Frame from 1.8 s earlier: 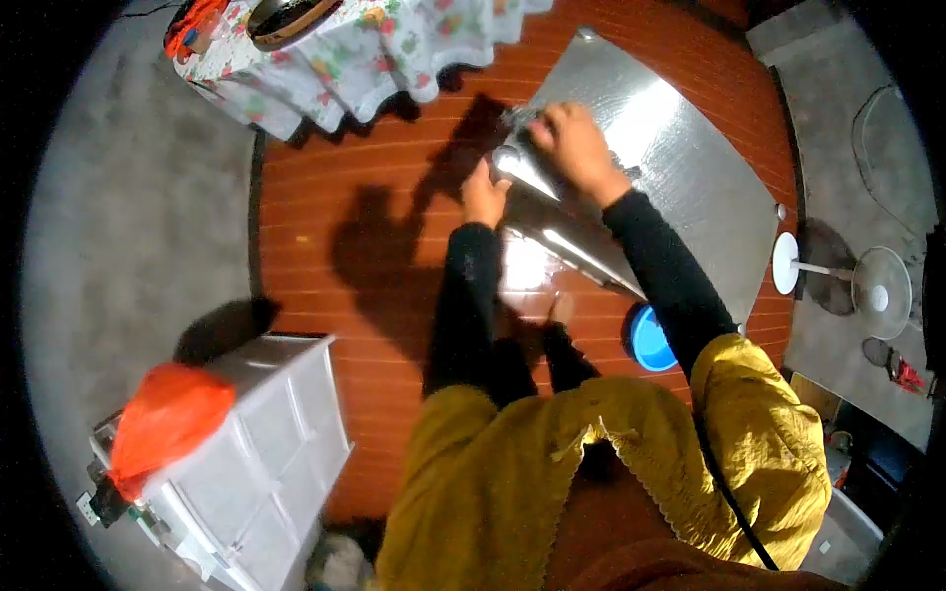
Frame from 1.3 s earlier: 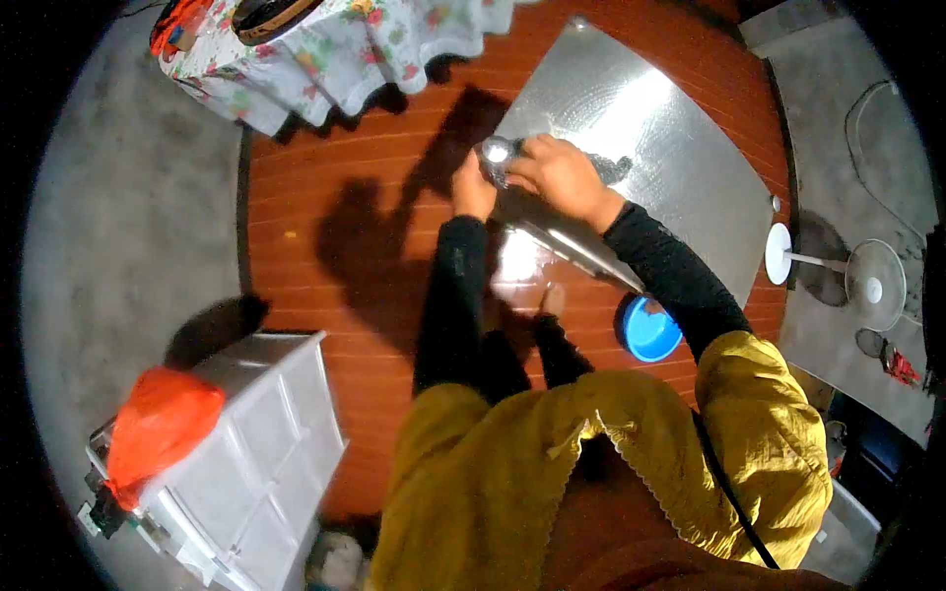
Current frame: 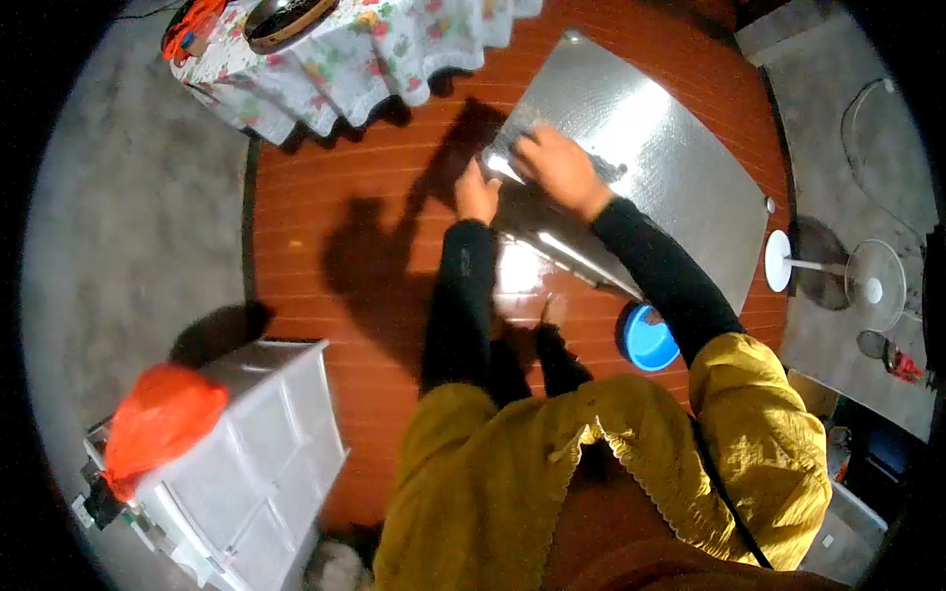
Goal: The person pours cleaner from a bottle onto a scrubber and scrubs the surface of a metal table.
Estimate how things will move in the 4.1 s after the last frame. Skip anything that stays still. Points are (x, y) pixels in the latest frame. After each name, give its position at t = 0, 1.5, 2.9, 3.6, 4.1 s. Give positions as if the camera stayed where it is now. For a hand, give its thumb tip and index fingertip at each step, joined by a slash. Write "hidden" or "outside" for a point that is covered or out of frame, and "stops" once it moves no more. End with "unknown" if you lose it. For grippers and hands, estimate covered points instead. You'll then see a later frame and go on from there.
grey mesh scrubber: (523, 133) (554, 36) (574, 11) (642, 122) (693, 106)
rectangular metal table: (636, 180) (637, 143) (638, 135) (656, 149) (645, 142)
left hand: (496, 179)/(480, 156) (495, 153)/(486, 134) (488, 127)/(491, 122) (515, 131)/(500, 115) (509, 74)/(490, 92)
right hand: (520, 161)/(525, 152) (553, 54)/(555, 49) (585, 17)/(581, 8) (656, 132)/(649, 118) (699, 116)/(693, 102)

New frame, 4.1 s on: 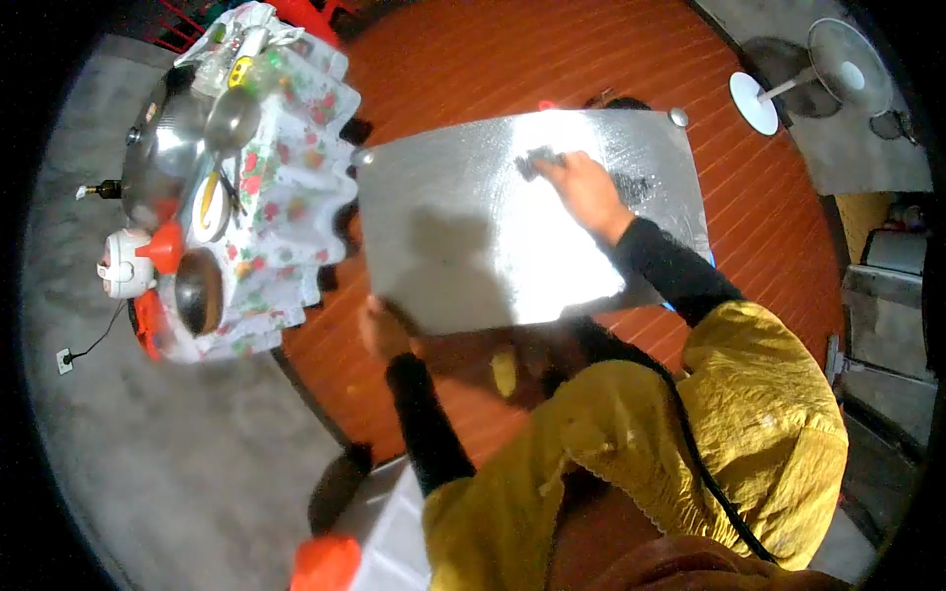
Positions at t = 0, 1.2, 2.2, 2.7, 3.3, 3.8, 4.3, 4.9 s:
grey mesh scrubber: (540, 163) (503, 271) (465, 293) (462, 270) (421, 259) (420, 301) (384, 305) (530, 263)
rectangular metal table: (532, 219) (522, 217) (497, 213) (493, 216) (491, 216) (493, 205) (502, 203) (516, 191)
left hand: (375, 297)/(380, 309) (369, 292)/(365, 289) (359, 282)/(353, 273) (352, 284)/(349, 276) (358, 288)/(354, 282) (355, 274)/(352, 267) (358, 274)/(353, 270) (355, 268)/(346, 261)
right hand: (553, 169)/(537, 156) (520, 288)/(506, 272) (481, 304)/(462, 291) (477, 294)/(461, 276) (432, 273)/(419, 259) (439, 315)/(417, 306) (401, 306)/(386, 298) (544, 284)/(533, 263)

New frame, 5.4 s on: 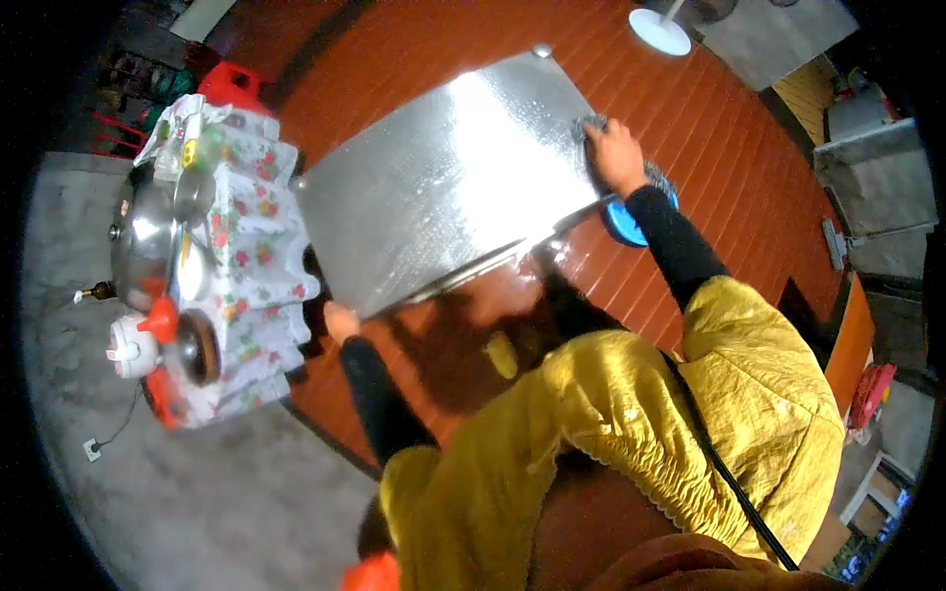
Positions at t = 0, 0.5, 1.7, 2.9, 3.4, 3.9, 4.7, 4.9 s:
grey mesh scrubber: (591, 131) (519, 107) (518, 42) (517, 54) (552, 102) (512, 142) (507, 175) (473, 110)
left hand: (351, 307)/(332, 302) (332, 305)/(331, 303) (331, 302)/(326, 300) (358, 318)/(351, 317) (352, 314)/(349, 311) (355, 314)/(357, 315) (345, 312)/(349, 310) (343, 309)/(349, 307)
right hand: (598, 140)/(587, 124) (526, 119)/(515, 106) (520, 52)/(518, 49) (510, 70)/(505, 66) (540, 122)/(534, 112) (520, 157)/(512, 145) (513, 181)/(508, 165) (477, 130)/(474, 124)

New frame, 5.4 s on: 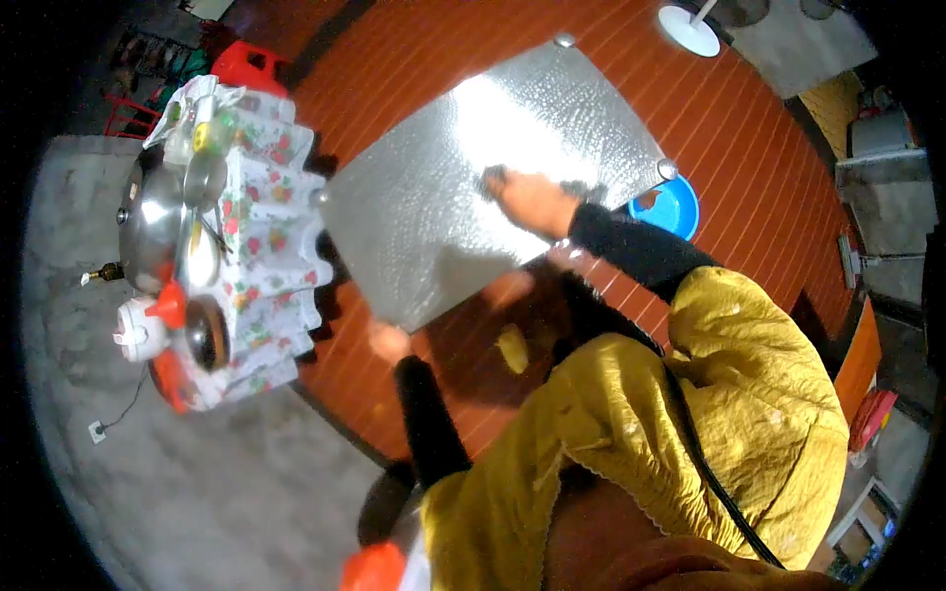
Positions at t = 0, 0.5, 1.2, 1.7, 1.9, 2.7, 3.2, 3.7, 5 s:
grey mesh scrubber: (495, 180) (496, 166) (584, 164) (577, 192) (587, 192) (620, 190) (546, 125) (429, 241) (375, 204)
rectangular metal table: (488, 177) (489, 179) (484, 177) (481, 173) (480, 175) (476, 172) (477, 170) (480, 172) (449, 186)
left hand: (377, 319)/(385, 323) (373, 323)/(378, 317) (372, 320)/(374, 318) (386, 318)/(374, 316) (385, 319)/(371, 315) (368, 311)/(373, 313) (370, 312)/(370, 314) (370, 315)/(369, 315) (359, 308)/(361, 299)
right hand: (510, 179)/(504, 172) (512, 171)/(504, 163) (598, 186)/(587, 170) (585, 218)/(575, 198) (604, 211)/(591, 191) (630, 206)/(625, 186) (560, 140)/(554, 132) (436, 254)/(435, 245) (394, 214)/(385, 209)

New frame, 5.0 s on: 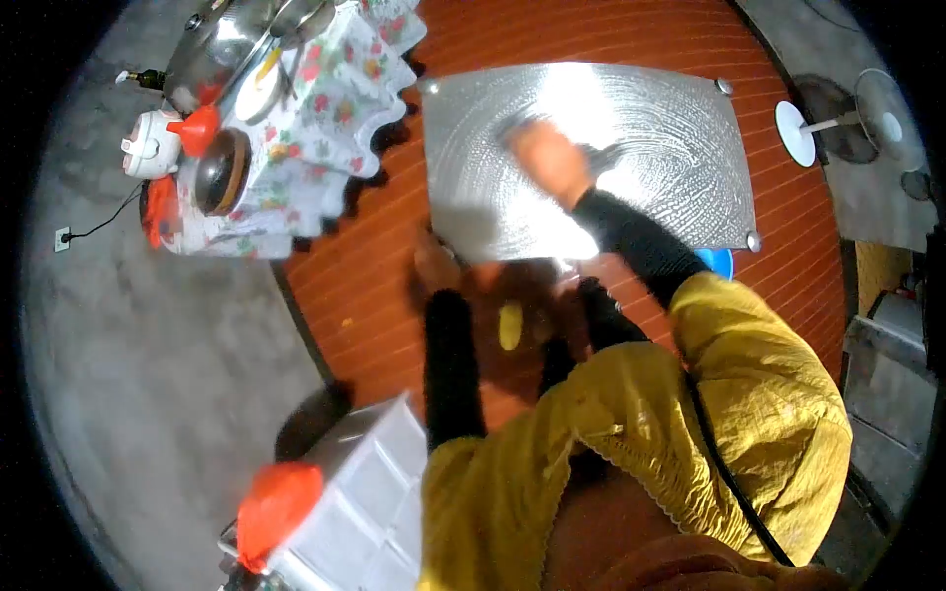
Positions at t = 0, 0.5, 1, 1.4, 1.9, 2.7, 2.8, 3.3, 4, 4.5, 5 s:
grey mesh scrubber: (514, 134) (694, 112) (468, 154) (739, 124) (468, 186) (507, 195) (476, 243) (568, 142) (581, 85) (698, 117) (529, 234)
rectangular metal table: (588, 160) (581, 160) (598, 156) (587, 156) (610, 166) (604, 168) (604, 168) (595, 168) (587, 166) (586, 175) (597, 171)
left hand: (433, 228)/(435, 221) (431, 230)/(428, 224) (433, 225)/(441, 224) (430, 231)/(437, 228) (459, 258)/(460, 260) (458, 258)/(455, 259) (457, 263)/(456, 258) (454, 266)/(454, 260) stops
right hand: (530, 155)/(521, 144) (683, 110)/(686, 99) (474, 158)/(473, 152) (734, 129)/(741, 120) (481, 180)/(484, 182) (538, 198)/(531, 188) (511, 224)/(502, 212) (583, 140)/(575, 120) (579, 100)/(574, 89) (681, 123)/(685, 109) (548, 247)/(535, 226)

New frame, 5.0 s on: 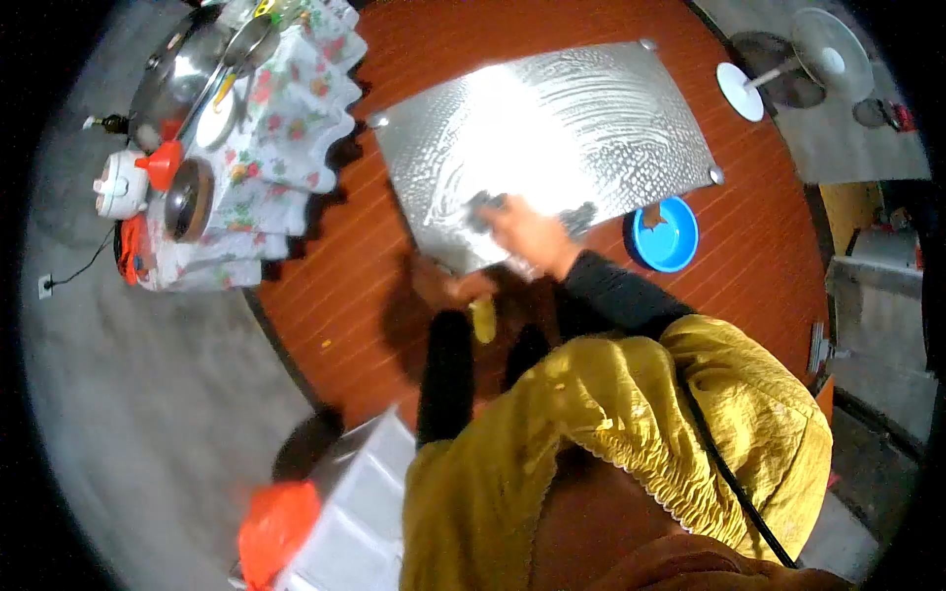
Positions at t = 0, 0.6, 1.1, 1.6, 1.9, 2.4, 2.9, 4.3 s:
grey mesh scrubber: (485, 211) (449, 247) (418, 113) (383, 112) (382, 121) (380, 110) (369, 104) (594, 118)
rectangular metal table: (544, 148) (554, 141) (541, 149) (517, 148) (510, 148) (511, 147) (511, 147) (535, 143)
left hand: (416, 259)/(420, 256) (432, 251)/(432, 245) (440, 255)/(422, 248) (421, 260)/(409, 246) (422, 259)/(411, 244) (423, 260)/(413, 243) (424, 262)/(410, 243) (428, 253)/(420, 249)
right hand: (506, 220)/(490, 202) (477, 240)/(461, 225) (431, 122)/(429, 118) (401, 111)/(390, 101) (402, 120)/(392, 109) (395, 116)/(390, 106) (383, 109)/(375, 97) (611, 136)/(603, 124)

